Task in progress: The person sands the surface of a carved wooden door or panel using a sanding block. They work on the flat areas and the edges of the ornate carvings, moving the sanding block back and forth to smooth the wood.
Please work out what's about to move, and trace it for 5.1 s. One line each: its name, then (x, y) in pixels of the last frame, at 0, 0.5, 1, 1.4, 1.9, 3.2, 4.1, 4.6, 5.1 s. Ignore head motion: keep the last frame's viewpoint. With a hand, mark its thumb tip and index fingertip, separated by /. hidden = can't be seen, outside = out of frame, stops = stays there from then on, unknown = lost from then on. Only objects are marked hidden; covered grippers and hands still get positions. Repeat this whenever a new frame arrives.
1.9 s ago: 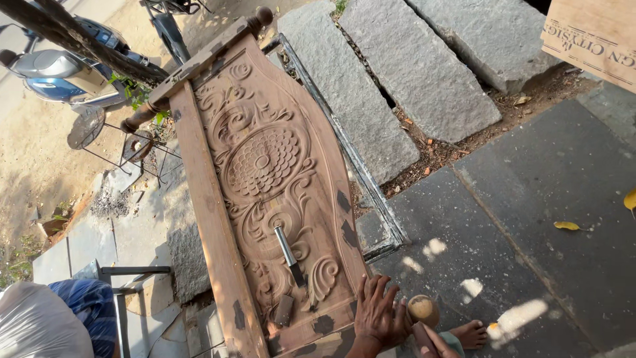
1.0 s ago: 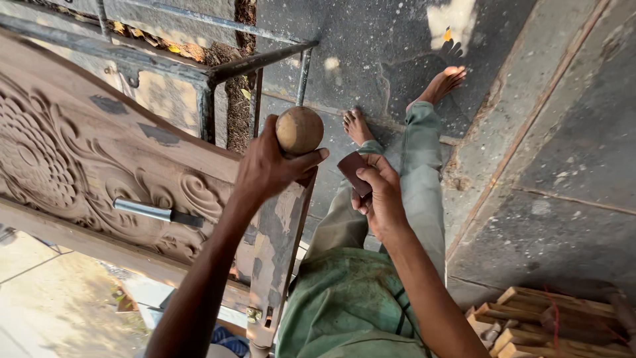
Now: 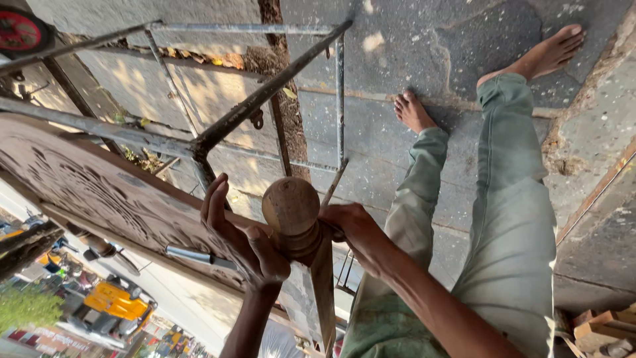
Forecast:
folded reddish-brown sandpaper piece: (331, 192) (331, 179) (354, 254) (344, 251) hidden (396, 223) (246, 201) hidden hidden
left hand: (248, 221)/(221, 179) (233, 231)/(213, 182) (194, 247)/(194, 197) (189, 244)/(195, 191) (184, 265)/(175, 216) (312, 215)/(272, 168) (240, 233)/(215, 201) (238, 223)/(215, 196) (247, 227)/(230, 204)
right hand: (323, 210)/(312, 217) (330, 205)/(323, 200) (346, 241)/(342, 227) (339, 249)/(335, 237) (291, 252)/(276, 234) (385, 225)/(396, 205) (253, 234)/(252, 175) (284, 224)/(272, 190) (254, 225)/(276, 164)

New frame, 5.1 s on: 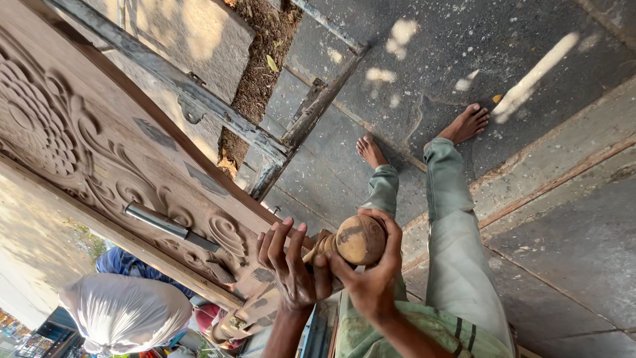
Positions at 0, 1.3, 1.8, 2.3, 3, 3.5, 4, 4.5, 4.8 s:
left hand: (316, 253)/(300, 225) (334, 234)/(317, 209) (340, 225)/(321, 200) (335, 208)/(321, 183) (327, 224)/(316, 197) (318, 240)/(299, 214) (308, 258)/(292, 237) (304, 260)/(285, 239) (306, 260)/(287, 234)
right hand: (328, 256)/(365, 212) (379, 177)/(344, 178) (351, 207)/(379, 178) unknown

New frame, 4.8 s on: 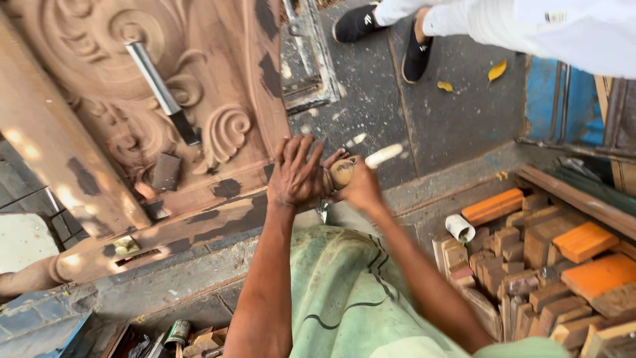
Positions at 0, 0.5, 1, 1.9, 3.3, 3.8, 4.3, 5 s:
left hand: (320, 165)/(320, 140) (324, 158)/(324, 131) (317, 165)/(316, 141) (324, 166)/(321, 144) (311, 189)/(308, 163) (295, 176)/(289, 152) stops
right hand: (331, 197)/(348, 160) (344, 170)/(355, 144) (334, 194)/(337, 167) (347, 189)/(356, 170) (373, 185)/(349, 157) (362, 174)/(333, 171) (361, 173)/(336, 167) (329, 152)/(333, 154)

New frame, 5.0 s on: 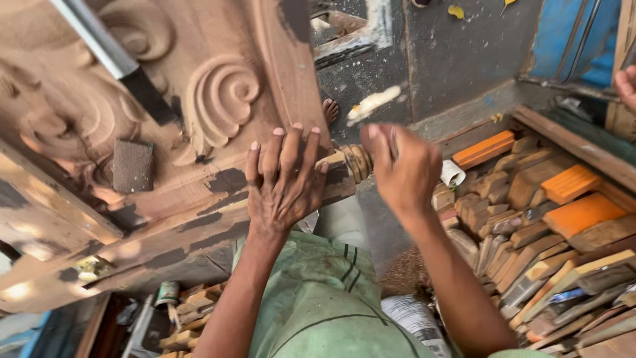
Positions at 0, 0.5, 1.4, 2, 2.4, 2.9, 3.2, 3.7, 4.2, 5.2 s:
folded reddish-brown sandpaper piece: hidden hidden hidden (467, 212) (430, 249) (265, 246) (284, 161) (294, 115) (294, 115) (292, 196)
left hand: (322, 161)/(313, 129) (320, 162)/(305, 135) (319, 165)/(301, 143) (359, 175)/(338, 146) (377, 189)/(362, 169) (42, 339)/(48, 313) unknown
right hand: (375, 127)/(378, 127) (360, 132)/(375, 134) (359, 141)/(374, 129) (461, 218)/(468, 222) (427, 250)/(438, 234) (302, 253)/(275, 244) (289, 220)/(263, 223) (377, 226)/(372, 218) (349, 181)/(351, 183) (291, 209)/(296, 205)

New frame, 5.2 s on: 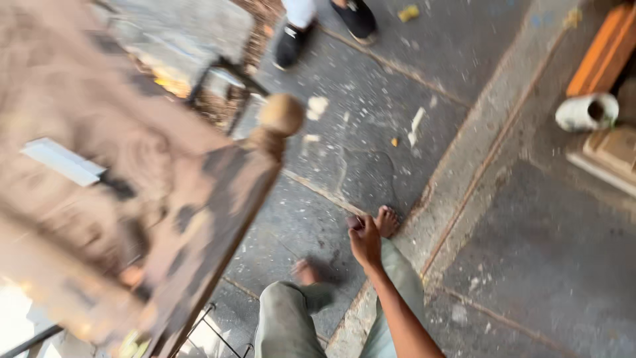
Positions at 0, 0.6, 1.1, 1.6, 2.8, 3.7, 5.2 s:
folded reddish-brown sandpaper piece: (355, 222) (228, 245) (267, 149) (277, 140) (213, 263) (227, 203) (263, 147)
left hand: (274, 257)/(291, 248) outside (45, 266)/outside (38, 269)/(3, 245) (36, 264)/(10, 241) (42, 261)/(16, 236) (38, 265)/(17, 241)
right hand: (346, 231)/(354, 225) (184, 280)/(204, 273) (208, 185)/(242, 189) (217, 171)/(249, 179) (164, 266)/(199, 273) (176, 187)/(247, 190) (202, 146)/(274, 157)

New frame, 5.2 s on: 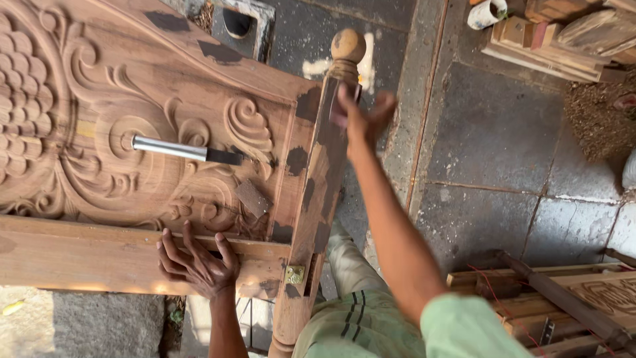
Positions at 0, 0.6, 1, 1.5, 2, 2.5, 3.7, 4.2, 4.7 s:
folded reddish-brown sandpaper piece: (344, 103) (328, 138) (323, 163) (311, 221) (322, 158) (325, 251) (341, 194) (327, 258) (326, 228)
right hand: (342, 94)/(378, 96) (319, 143)/(369, 127) (312, 164)/(369, 148) (304, 199)/(353, 184) (313, 157)/(364, 146) (322, 233)/(331, 233) (336, 204)/(343, 200) (325, 240)/(331, 236) (328, 211)/(332, 208)

